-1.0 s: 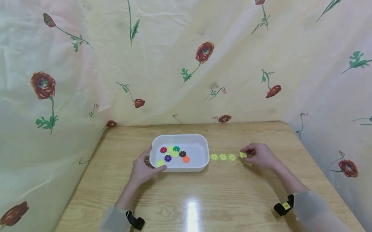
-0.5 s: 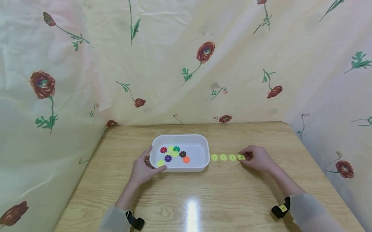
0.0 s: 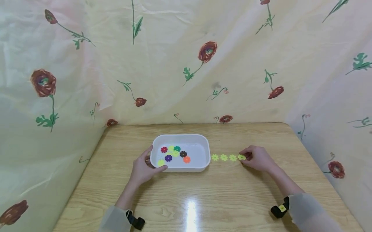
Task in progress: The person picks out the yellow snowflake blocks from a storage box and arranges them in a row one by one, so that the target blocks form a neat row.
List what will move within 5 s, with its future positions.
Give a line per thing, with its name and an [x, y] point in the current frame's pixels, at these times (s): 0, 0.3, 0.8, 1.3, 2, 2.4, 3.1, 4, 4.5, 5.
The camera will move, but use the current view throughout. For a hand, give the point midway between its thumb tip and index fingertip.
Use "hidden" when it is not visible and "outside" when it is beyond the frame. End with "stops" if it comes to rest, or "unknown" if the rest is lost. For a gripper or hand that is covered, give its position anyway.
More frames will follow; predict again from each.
right hand: [247, 158] [247, 159] [247, 159] [248, 149] [243, 145] [237, 142] [227, 138] [211, 138] [203, 140] [194, 142]

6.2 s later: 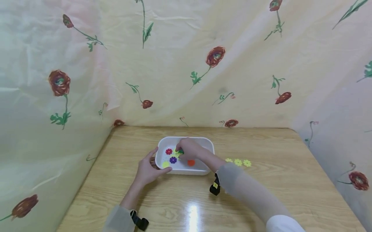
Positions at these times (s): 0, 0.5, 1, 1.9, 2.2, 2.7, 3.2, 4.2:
yellow snowflake block: [178, 155] [179, 155] [179, 156] [182, 155] [188, 149] [200, 143] [219, 141] [245, 146]
right hand: [184, 155] [184, 157] [185, 159] [187, 158] [192, 153] [204, 145] [223, 143] [249, 148]

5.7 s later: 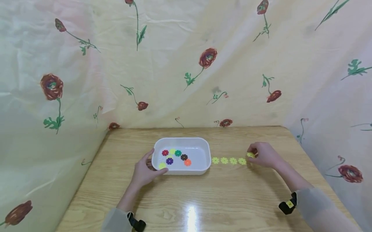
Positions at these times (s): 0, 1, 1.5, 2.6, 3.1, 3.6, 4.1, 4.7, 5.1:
right hand: [254, 157] [256, 161] [257, 162] [256, 163] [256, 164] [256, 163] [253, 154] [248, 150] [245, 149]

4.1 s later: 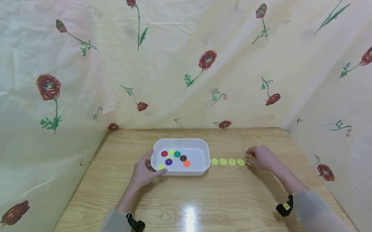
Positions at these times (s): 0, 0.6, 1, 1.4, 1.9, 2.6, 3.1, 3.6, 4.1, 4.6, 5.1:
right hand: [252, 157] [247, 153] [244, 152] [241, 152] [240, 152] [236, 150] [231, 149] [222, 147] [212, 146] [204, 146] [195, 146]

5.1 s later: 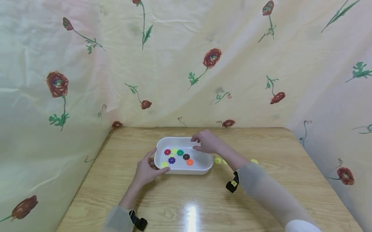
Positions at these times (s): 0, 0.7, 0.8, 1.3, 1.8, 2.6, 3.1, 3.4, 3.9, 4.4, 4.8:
yellow snowflake block: [175, 151] [175, 151] [175, 151] [175, 151] [172, 153] [173, 153] [175, 150] [179, 146] [205, 138] [215, 139] [222, 139]
right hand: [198, 145] [186, 149] [185, 149] [179, 150] [178, 153] [180, 151] [180, 151] [183, 149] [208, 140] [220, 140] [226, 140]

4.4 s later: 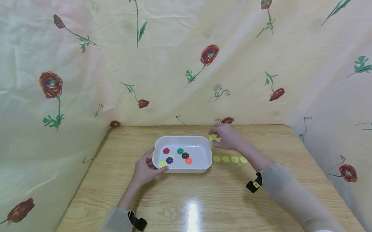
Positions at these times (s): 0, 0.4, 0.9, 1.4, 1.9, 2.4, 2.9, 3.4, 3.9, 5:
yellow snowflake block: [213, 137] [220, 137] [230, 139] [244, 142] [254, 145] [260, 149] [262, 153] [263, 156] [262, 158] [262, 160]
right hand: [218, 138] [224, 139] [234, 141] [249, 145] [258, 147] [264, 151] [265, 155] [266, 158] stops

